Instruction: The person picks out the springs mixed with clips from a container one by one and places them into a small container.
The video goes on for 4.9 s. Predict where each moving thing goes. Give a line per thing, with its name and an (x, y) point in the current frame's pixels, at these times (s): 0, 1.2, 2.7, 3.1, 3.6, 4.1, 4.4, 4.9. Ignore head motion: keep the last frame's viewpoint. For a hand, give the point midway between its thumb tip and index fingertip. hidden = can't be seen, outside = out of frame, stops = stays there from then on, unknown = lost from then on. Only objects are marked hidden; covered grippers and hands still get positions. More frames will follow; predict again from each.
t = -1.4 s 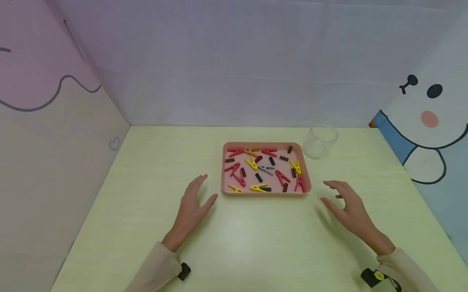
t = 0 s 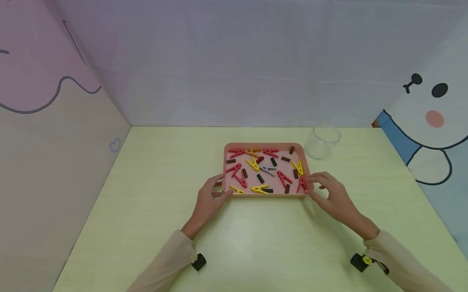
small dark brown spring: (287, 189) (287, 189) (287, 188) (287, 188) (287, 187) (289, 185) (289, 182) (295, 174)
right hand: (305, 187) (290, 187) (284, 191) (284, 191) (285, 189) (287, 187) (290, 184) (293, 177)

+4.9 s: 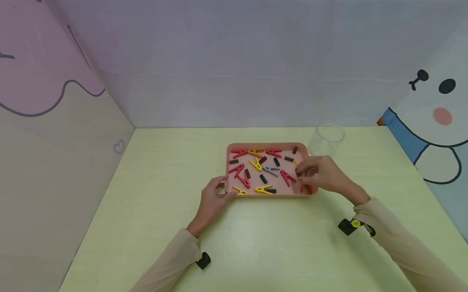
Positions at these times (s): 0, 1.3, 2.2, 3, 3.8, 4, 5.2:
small dark brown spring: (298, 174) (309, 156) (318, 144) (322, 135) (322, 131) (322, 131) (309, 143)
right hand: (296, 177) (307, 158) (316, 146) (320, 137) (321, 133) (319, 133) (323, 132)

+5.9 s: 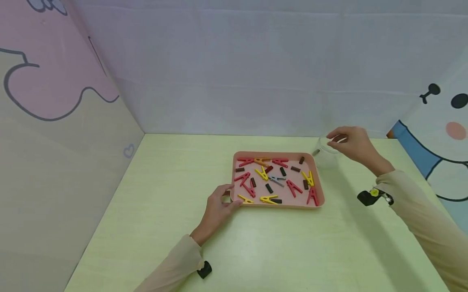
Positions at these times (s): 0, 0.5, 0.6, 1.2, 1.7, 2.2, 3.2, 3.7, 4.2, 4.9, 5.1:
right hand: (326, 141) (323, 142) (321, 143) (315, 147) (311, 150) (307, 153) (301, 157) stops

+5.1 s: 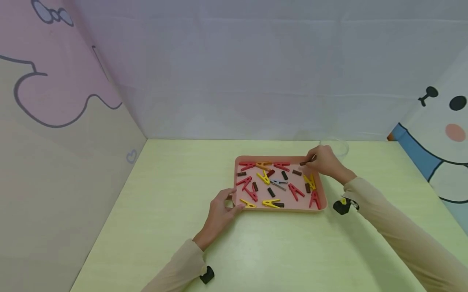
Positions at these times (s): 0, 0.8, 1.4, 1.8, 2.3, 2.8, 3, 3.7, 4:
small dark brown spring: (303, 163) (306, 161) (309, 158) (312, 154) (318, 150) (321, 147) (322, 147) (328, 142) (328, 140)
right hand: (304, 163) (309, 163) (312, 160) (315, 157) (321, 153) (325, 150) (325, 149) (331, 144) (332, 143)

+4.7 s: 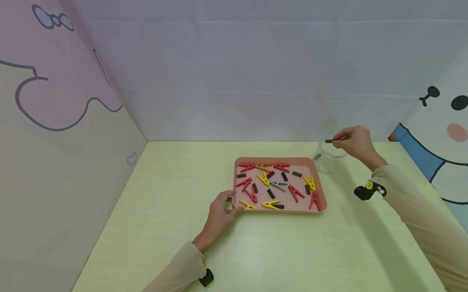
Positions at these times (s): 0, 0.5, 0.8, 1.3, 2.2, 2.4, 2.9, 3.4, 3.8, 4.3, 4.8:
small dark brown spring: (329, 141) (330, 143) (325, 156) stops
right hand: (332, 142) (333, 143) (333, 142) (332, 140) (329, 144) (328, 145) (325, 151) (319, 159) (315, 165) (311, 172) (306, 177)

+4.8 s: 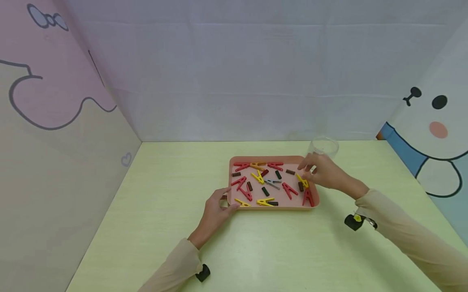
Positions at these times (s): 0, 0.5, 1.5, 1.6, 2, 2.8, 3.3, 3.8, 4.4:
small black spring: (301, 187) (301, 187) (300, 186) (300, 186) (299, 186) (300, 181) (303, 177) (306, 172) (309, 167)
right hand: (299, 174) (298, 179) (294, 187) (294, 188) (294, 189) (295, 184) (299, 179) (302, 176) (306, 171)

